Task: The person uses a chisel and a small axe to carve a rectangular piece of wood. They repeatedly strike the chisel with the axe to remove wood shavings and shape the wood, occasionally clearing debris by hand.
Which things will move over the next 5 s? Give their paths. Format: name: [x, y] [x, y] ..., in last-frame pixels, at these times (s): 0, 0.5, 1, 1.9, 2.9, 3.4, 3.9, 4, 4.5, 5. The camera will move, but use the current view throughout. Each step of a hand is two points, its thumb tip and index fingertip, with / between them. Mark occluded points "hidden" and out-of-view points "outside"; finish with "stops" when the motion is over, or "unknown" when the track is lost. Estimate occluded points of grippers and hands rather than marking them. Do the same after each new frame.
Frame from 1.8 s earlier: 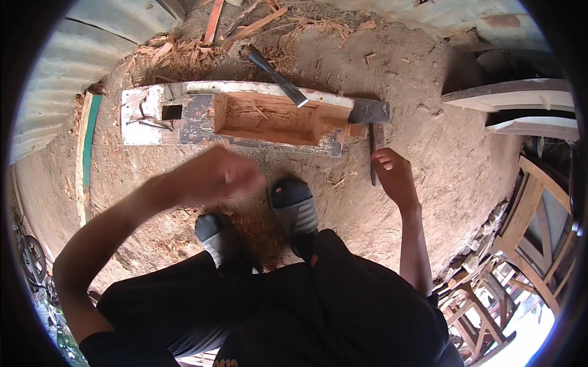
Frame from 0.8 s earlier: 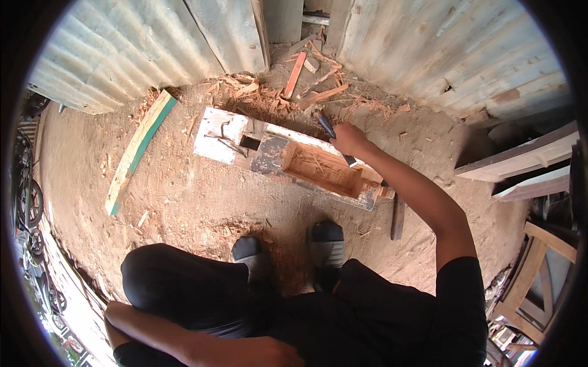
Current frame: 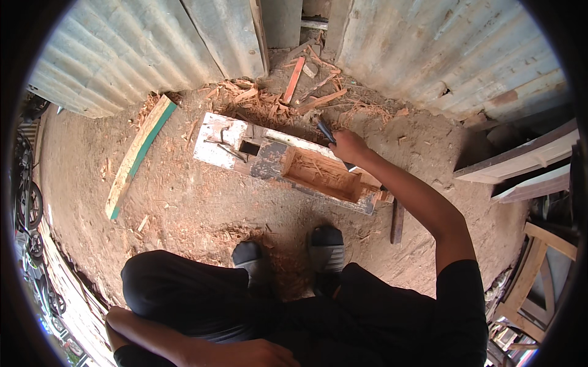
chisel with frayed wooden handle: [334, 140] [334, 143] [328, 138] [329, 150] [334, 146] [329, 150] [342, 155] [363, 159] [377, 169] [377, 168]
rectangular wood block with carved hollow: [288, 161] [288, 161] [288, 161] [282, 174] [280, 187] stops
left hand: outside outside outside outside [298, 366]/[297, 358] [310, 362]/[327, 352] unknown
right hand: [331, 146]/[337, 142] [330, 146]/[337, 146] [322, 147]/[329, 127] [294, 189]/[307, 154] [322, 140]/[332, 130] [315, 138]/[323, 125] [336, 139]/[342, 133] [364, 153]/[372, 138] [387, 164]/[399, 155] [394, 155]/[405, 169]

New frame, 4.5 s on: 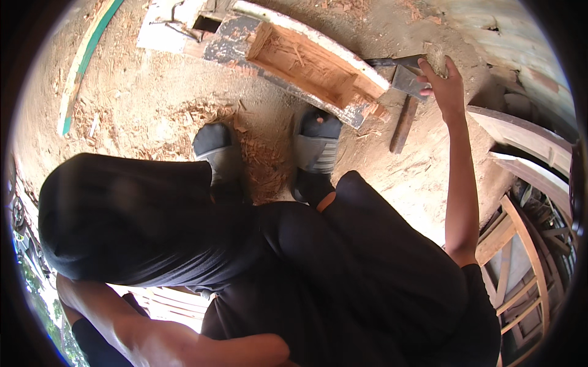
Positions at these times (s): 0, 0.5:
right hand: [420, 61]/[430, 59] [432, 55]/[434, 76]

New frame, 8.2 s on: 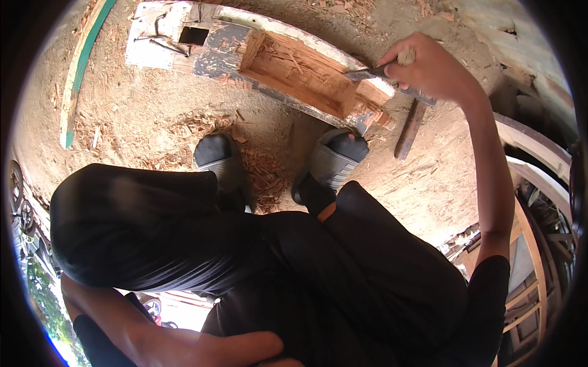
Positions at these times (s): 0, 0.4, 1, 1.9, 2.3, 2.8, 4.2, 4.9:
chisel with frayed wooden handle: [379, 71] [380, 87] [383, 78] [353, 112] [347, 102] [370, 56] [381, 104] [389, 84]
right hand: [388, 71]/[389, 62] [388, 100]/[389, 91] [395, 74]/[393, 72] [354, 131]/[358, 126] [347, 127]/[352, 117] [382, 42]/[380, 46] [389, 118]/[389, 110] [407, 79]/[405, 79]

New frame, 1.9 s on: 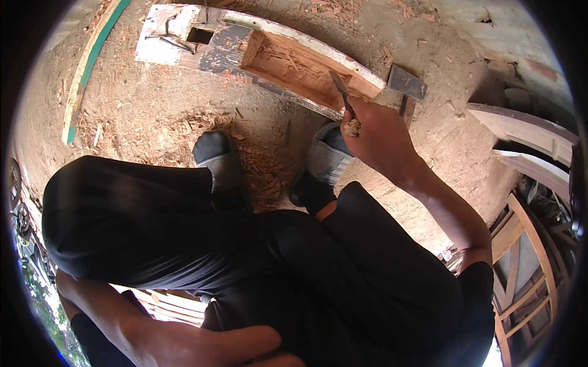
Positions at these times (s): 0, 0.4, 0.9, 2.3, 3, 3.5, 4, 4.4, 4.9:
chisel with frayed wooden handle: [345, 99] [340, 91] [359, 52] [371, 91] [378, 76] [383, 100] [378, 101] [374, 97] [381, 64]
right hand: [348, 117]/[351, 112] [341, 114]/[345, 104] [368, 38]/[367, 43] [380, 103]/[379, 97] [394, 70]/[392, 71] [402, 114]/[397, 103] [399, 116]/[394, 103] [393, 115]/[388, 102] [399, 52]/[397, 55]

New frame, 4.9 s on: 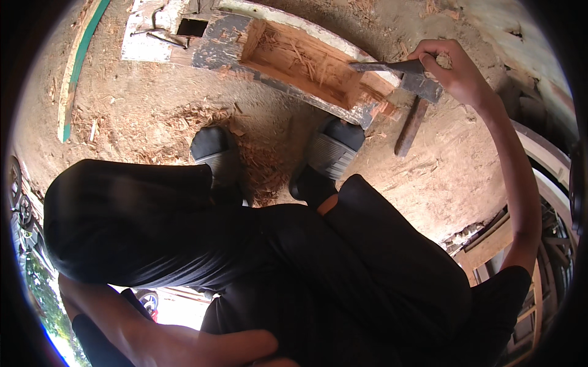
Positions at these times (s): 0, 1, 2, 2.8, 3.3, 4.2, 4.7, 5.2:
small axe with wooden handle: [419, 105] [419, 105] [419, 105] [419, 105] [419, 105] [439, 133] [478, 183] [492, 242]
chisel with frayed wooden handle: [397, 67] [391, 98] [377, 61] [414, 106] [405, 97] [394, 87] stops
right hand: [420, 57]/[416, 59] [409, 111]/[410, 107] [410, 42]/[406, 46] [440, 121]/[431, 94] [432, 125]/[447, 116] [433, 93]/[430, 94] [465, 143]/[461, 140] [495, 195]/[489, 184]

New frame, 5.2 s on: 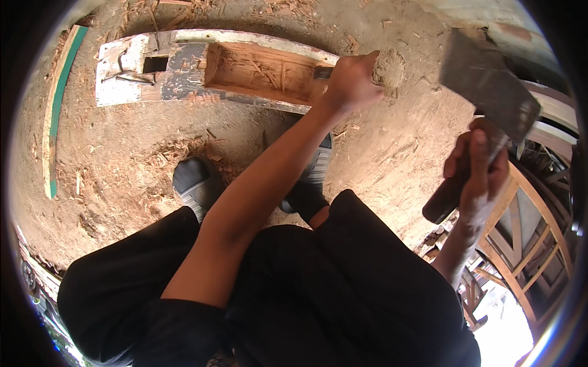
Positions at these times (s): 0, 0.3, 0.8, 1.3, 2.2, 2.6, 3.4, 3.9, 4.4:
small axe with wooden handle: [482, 133] [435, 131] [418, 132] [381, 134] [418, 141] [467, 171] [395, 152] [487, 210] [412, 164]
chisel with frayed wooden handle: [354, 73] [346, 76] [348, 74] [349, 73] [336, 70] [341, 81] [339, 85] [346, 88] [351, 99]
left hand: [377, 86]/[379, 56] [372, 85]/[374, 58] [375, 85]/[375, 65] [378, 80]/[380, 60] [373, 73]/[369, 57] [369, 92]/[368, 71] [368, 97]/[367, 82] [372, 102]/[370, 86] [380, 115]/[378, 100]
right hand: [475, 129]/[466, 124] [425, 122]/[422, 127] [422, 115]/[408, 120] [381, 120]/[379, 118] [421, 117]/[411, 122] [435, 139]/[424, 145] [387, 127]/[384, 145] [467, 166]/[452, 162] [390, 153]/[388, 160]

